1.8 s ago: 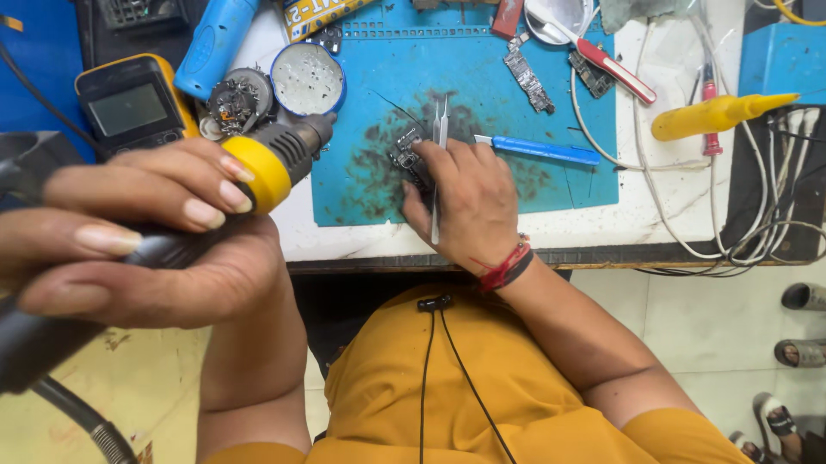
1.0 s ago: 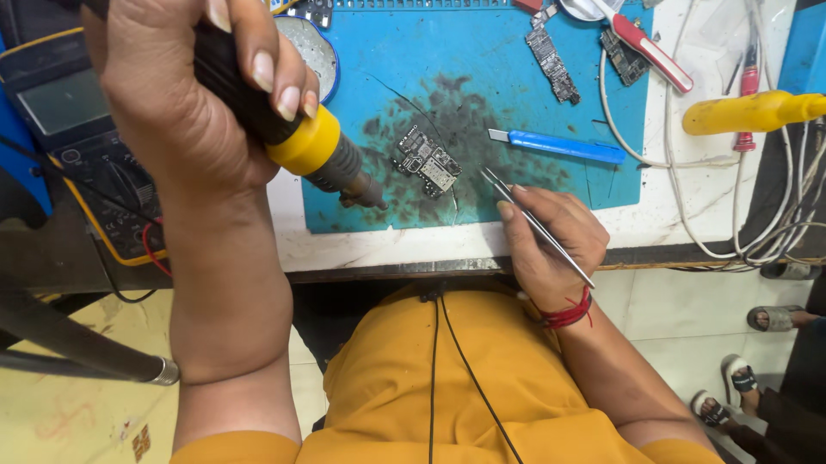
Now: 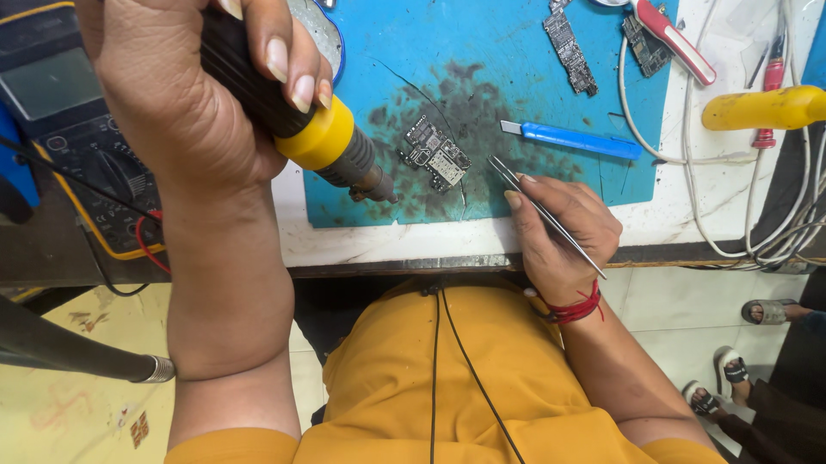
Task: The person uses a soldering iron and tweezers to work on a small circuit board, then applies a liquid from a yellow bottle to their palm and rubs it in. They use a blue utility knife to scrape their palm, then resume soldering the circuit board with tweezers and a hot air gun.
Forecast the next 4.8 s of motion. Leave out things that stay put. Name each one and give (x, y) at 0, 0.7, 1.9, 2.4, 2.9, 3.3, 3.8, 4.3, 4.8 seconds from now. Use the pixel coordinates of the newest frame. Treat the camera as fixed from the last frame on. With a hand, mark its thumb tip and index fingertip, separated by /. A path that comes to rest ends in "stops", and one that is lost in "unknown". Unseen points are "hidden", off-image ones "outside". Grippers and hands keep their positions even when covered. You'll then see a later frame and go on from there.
black and yellow hot air gun: (277, 103) (275, 105) (276, 104) (279, 96) (293, 94) (299, 93) stops
metal tweezers: (549, 217) (549, 218) (548, 218) (535, 216) (478, 212) (476, 211) (477, 212) (493, 191) (489, 196)
left hand: outside/(240, 66) outside/(239, 66) outside/(240, 72) outside/(241, 67) outside/(275, 63) outside/(284, 70) outside/(290, 73) outside/(295, 60) outside/(297, 65)
right hand: (513, 193)/(526, 180) (513, 194)/(526, 181) (512, 194)/(525, 181) (497, 192)/(507, 180) (442, 186)/(446, 172) (439, 184)/(444, 171) (440, 186)/(444, 172) (454, 176)/(467, 165) (452, 177)/(461, 171)

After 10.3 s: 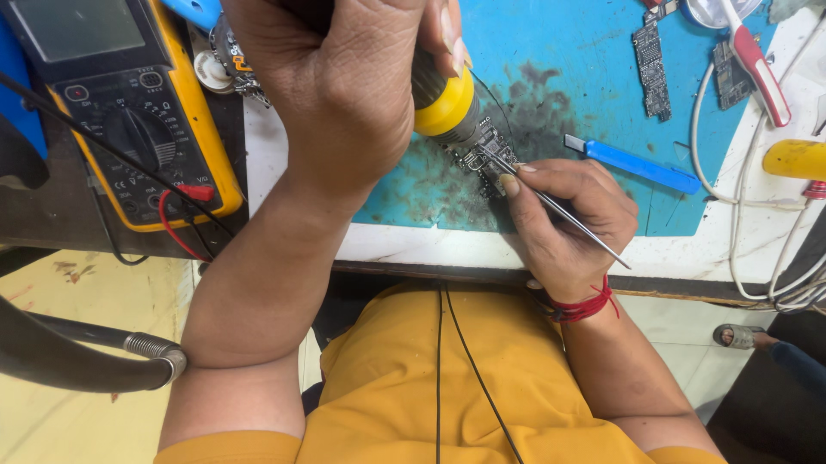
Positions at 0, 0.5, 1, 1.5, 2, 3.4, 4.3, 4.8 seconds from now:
left hand: outside/(421, 38) outside/(420, 38) outside/(426, 39) outside/(424, 42) outside/(426, 31) outside/(430, 40) outside/(428, 42) (385, 3)/(401, 85)

